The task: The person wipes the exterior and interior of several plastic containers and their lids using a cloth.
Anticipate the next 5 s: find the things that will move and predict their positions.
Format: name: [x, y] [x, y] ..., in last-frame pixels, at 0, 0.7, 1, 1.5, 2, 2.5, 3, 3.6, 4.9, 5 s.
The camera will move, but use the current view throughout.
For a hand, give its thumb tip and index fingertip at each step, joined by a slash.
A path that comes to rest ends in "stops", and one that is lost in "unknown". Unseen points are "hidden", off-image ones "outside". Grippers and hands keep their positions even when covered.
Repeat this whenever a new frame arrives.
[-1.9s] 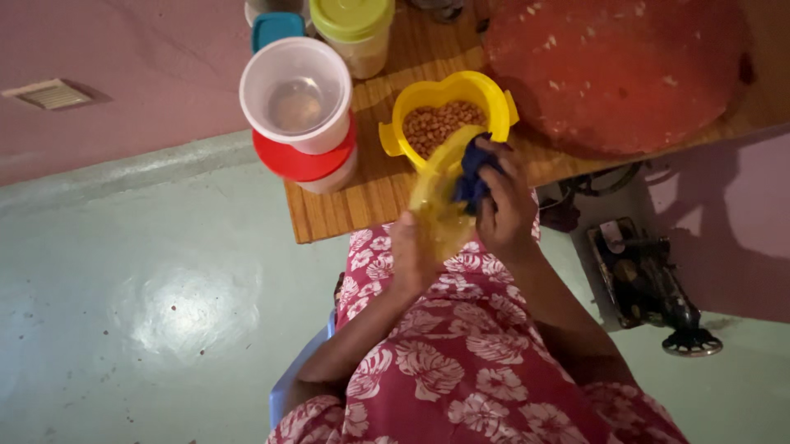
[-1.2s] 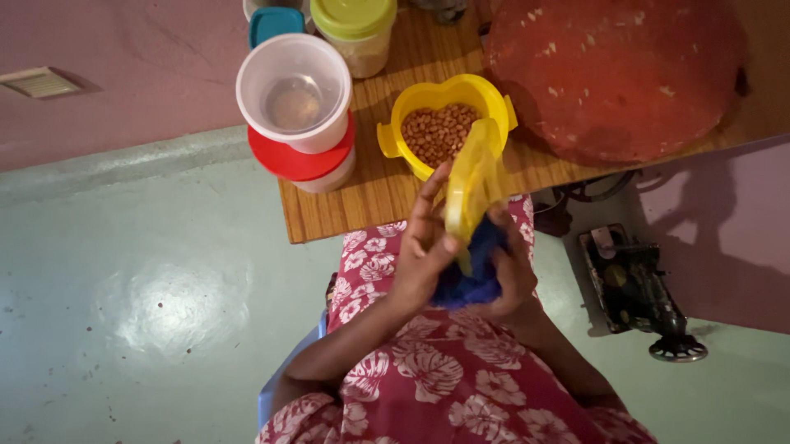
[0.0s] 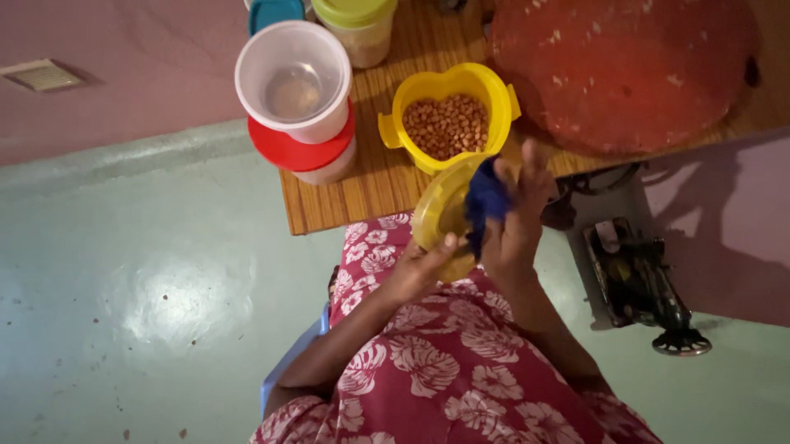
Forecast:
translucent yellow lid: [454, 216] [477, 211] [451, 208] [466, 219] [461, 197] [453, 150] [459, 148] [463, 148] [431, 153] [438, 156]
dark blue cloth: [486, 201] [461, 220] [509, 218] [479, 213] [476, 201] [503, 185] [451, 130] [480, 138] [454, 230] [496, 199]
left hand: [448, 238]/[458, 214] [439, 235]/[453, 216] [409, 227]/[431, 222] [441, 228]/[455, 215] [442, 216]/[453, 201] [417, 149]/[437, 152] [411, 138]/[456, 129] [432, 169]/[463, 173] [400, 164]/[421, 153] [419, 169]/[433, 151]
right hand: [478, 208]/[492, 169] [460, 241]/[472, 213] [509, 234]/[513, 207] [481, 231]/[480, 211] [484, 219]/[480, 202] [513, 196]/[509, 181] [444, 170]/[447, 140] [467, 179]/[468, 138] [474, 232]/[460, 202] [500, 216]/[492, 182]

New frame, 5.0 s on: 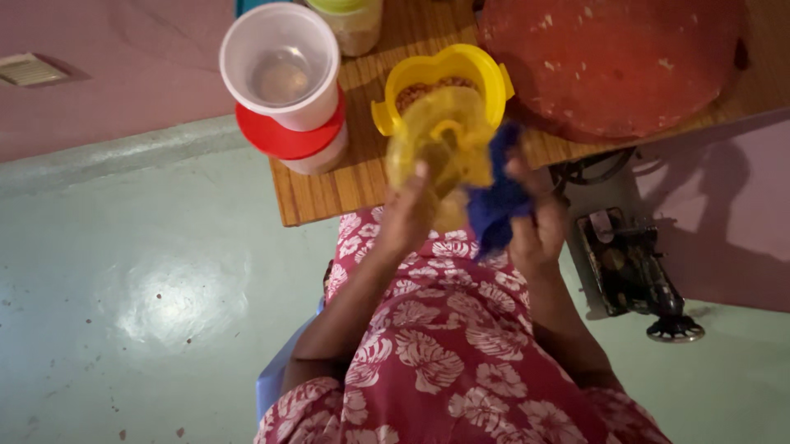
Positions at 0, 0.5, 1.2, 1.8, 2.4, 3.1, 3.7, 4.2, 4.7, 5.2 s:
translucent yellow lid: [439, 154] [472, 201] [482, 203] [491, 204] [484, 208] [489, 223] [464, 215] [463, 226] [466, 203] [468, 179]
dark blue cloth: [497, 197] [504, 179] [477, 183] [513, 154] [523, 149] [509, 167] [457, 165] [483, 193] [436, 195] [532, 160]
left hand: [420, 167]/[434, 150] [480, 242]/[492, 219] [474, 248]/[493, 216] [492, 235]/[493, 178] [479, 251]/[492, 212] [490, 267]/[483, 193] [471, 233]/[479, 181] [470, 253]/[479, 205] [459, 241]/[471, 218] [466, 224]/[469, 194]
right hand: [501, 214]/[493, 180] [542, 178]/[511, 129] [461, 217]/[464, 196] [530, 140]/[518, 130] [530, 137]/[534, 128] [523, 160]/[521, 141] [486, 161]/[487, 150] [490, 186]/[495, 164] [458, 198]/[463, 181] [562, 128]/[564, 123]

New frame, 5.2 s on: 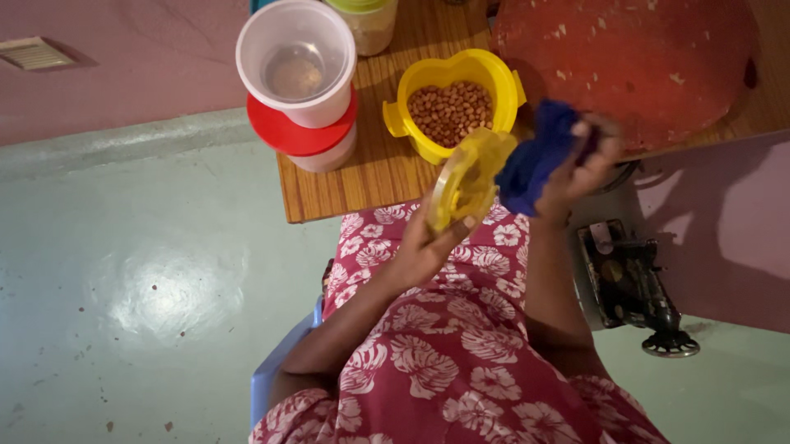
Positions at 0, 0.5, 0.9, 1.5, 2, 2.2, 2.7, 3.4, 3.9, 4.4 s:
translucent yellow lid: [472, 179] [472, 168] [466, 158] [470, 166] [449, 154] [441, 145] [456, 145] [484, 156] [450, 160] [456, 174]
dark blue cloth: [537, 160] [463, 174] [453, 194] [492, 163] [494, 155] [477, 187] [463, 172] [445, 173] [521, 175] [493, 124]
left hand: [469, 225]/[472, 194] [448, 207]/[461, 193] [417, 196]/[441, 202] [433, 200]/[454, 179] [445, 195]/[443, 175] [434, 186]/[432, 165] [435, 191]/[449, 172] [431, 196]/[443, 194] [398, 178]/[429, 166] [447, 197]/[450, 178]
right hand: [568, 129]/[570, 123] [463, 193]/[472, 177] [469, 205]/[464, 186] [482, 159]/[500, 138] [486, 170]/[487, 143] [479, 191]/[479, 163] [457, 186]/[462, 161] [451, 214]/[451, 176] [518, 192]/[514, 172] [492, 159]/[491, 121]

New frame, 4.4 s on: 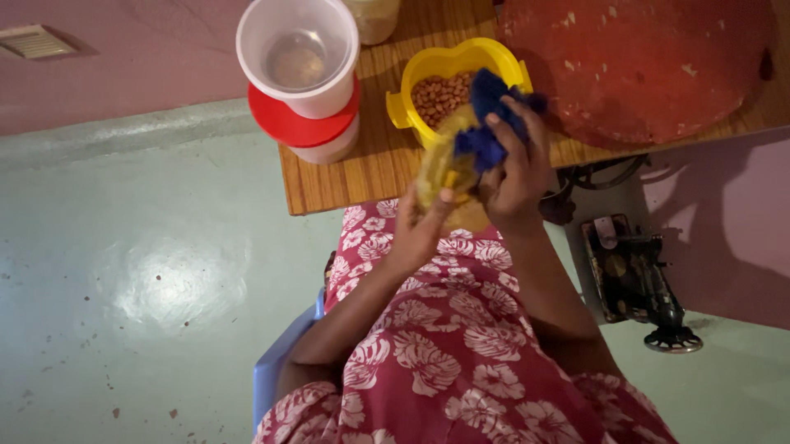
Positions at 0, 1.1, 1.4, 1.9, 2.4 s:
translucent yellow lid: [457, 169] [483, 192] [451, 166] [453, 153] [458, 172]
dark blue cloth: [495, 118] [535, 199] [553, 180] [457, 176] [513, 192]
left hand: [447, 193]/[450, 173] [450, 204]/[457, 167] [414, 175]/[427, 182] [410, 195]/[440, 184] [401, 186]/[429, 184]
right hand: [493, 154]/[493, 116] [541, 182]/[531, 174] [546, 190]/[565, 162] [441, 221]/[435, 196] [522, 202]/[518, 192]

